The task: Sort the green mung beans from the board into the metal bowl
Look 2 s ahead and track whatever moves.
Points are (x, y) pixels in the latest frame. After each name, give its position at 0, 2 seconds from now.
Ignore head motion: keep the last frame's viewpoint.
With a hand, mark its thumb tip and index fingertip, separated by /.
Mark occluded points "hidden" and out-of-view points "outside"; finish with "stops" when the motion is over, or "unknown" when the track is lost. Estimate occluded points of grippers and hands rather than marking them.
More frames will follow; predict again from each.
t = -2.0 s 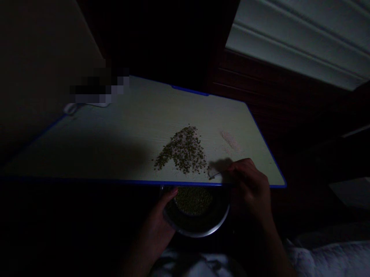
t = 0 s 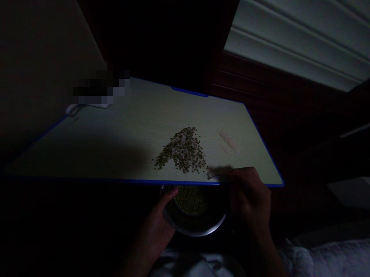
small metal spoon: (220, 175) (230, 147)
right hand: (236, 185)/(228, 178) (240, 155)/(235, 147)

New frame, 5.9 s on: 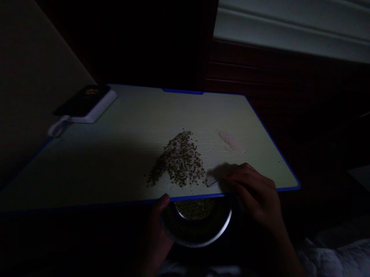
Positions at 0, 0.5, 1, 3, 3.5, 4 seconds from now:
small metal spoon: (217, 181) (216, 180) (214, 186) (219, 179) (214, 190) (212, 176)

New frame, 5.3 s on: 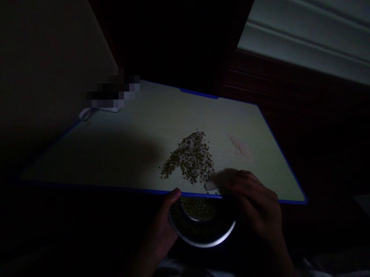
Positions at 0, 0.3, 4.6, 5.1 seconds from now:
small metal spoon: (216, 186) (218, 193) (221, 160) (231, 161)
right hand: (236, 195)/(227, 190) (239, 201)/(232, 195) (230, 160)/(220, 157) (245, 164)/(236, 160)

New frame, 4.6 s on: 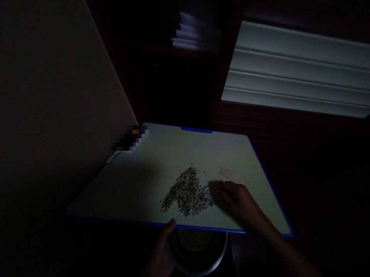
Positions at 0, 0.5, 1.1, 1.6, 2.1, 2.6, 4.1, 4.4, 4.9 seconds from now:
small metal spoon: (211, 193) (220, 194) (222, 205) (224, 206) (223, 205) (220, 213) (221, 208) (222, 209) (221, 201)
round metal bowl: (197, 245) (202, 249) (203, 256) (203, 257) (204, 252) stops
left hand: (177, 224)/(182, 219) (182, 226)/(188, 220) (185, 234)/(191, 227) (185, 230)/(190, 230) (185, 229)/(190, 222) (185, 229)/(193, 224) (182, 231)/(189, 218) (183, 231)/(189, 222) (183, 230)/(188, 217)
right hand: (218, 194)/(211, 190) (231, 197)/(226, 192) (233, 212)/(227, 208) (234, 211)/(228, 206) (232, 209)/(226, 204) (231, 216)/(224, 212) (231, 214)/(225, 208) (232, 215)/(226, 211) (233, 209)/(228, 203)

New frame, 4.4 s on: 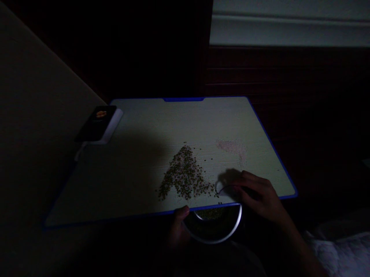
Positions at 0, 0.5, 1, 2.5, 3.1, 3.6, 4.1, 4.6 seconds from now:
small metal spoon: (224, 186) (223, 178) (223, 181) (222, 184) (223, 188) (224, 191) (221, 199) (218, 201)
right hand: (236, 190)/(230, 188) (237, 184)/(230, 180) (236, 187)/(230, 182) (237, 189)/(230, 185) (236, 192)/(228, 190) (236, 193)/(229, 192) (235, 202)/(228, 200) (234, 204)/(225, 203)

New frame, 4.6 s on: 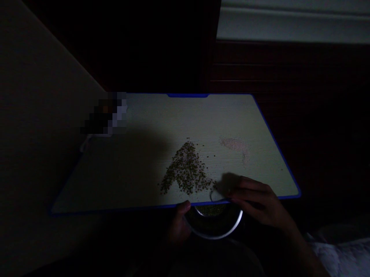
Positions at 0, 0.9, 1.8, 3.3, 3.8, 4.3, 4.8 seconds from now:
small metal spoon: (220, 197) (222, 187) (223, 187) (222, 185) (226, 186) (226, 190) (225, 192)
right hand: (237, 201)/(227, 199) (239, 191)/(233, 188) (241, 193)/(235, 189) (237, 192)/(230, 188) (240, 192)/(234, 189) (242, 194)/(235, 191) (241, 196)/(233, 193)

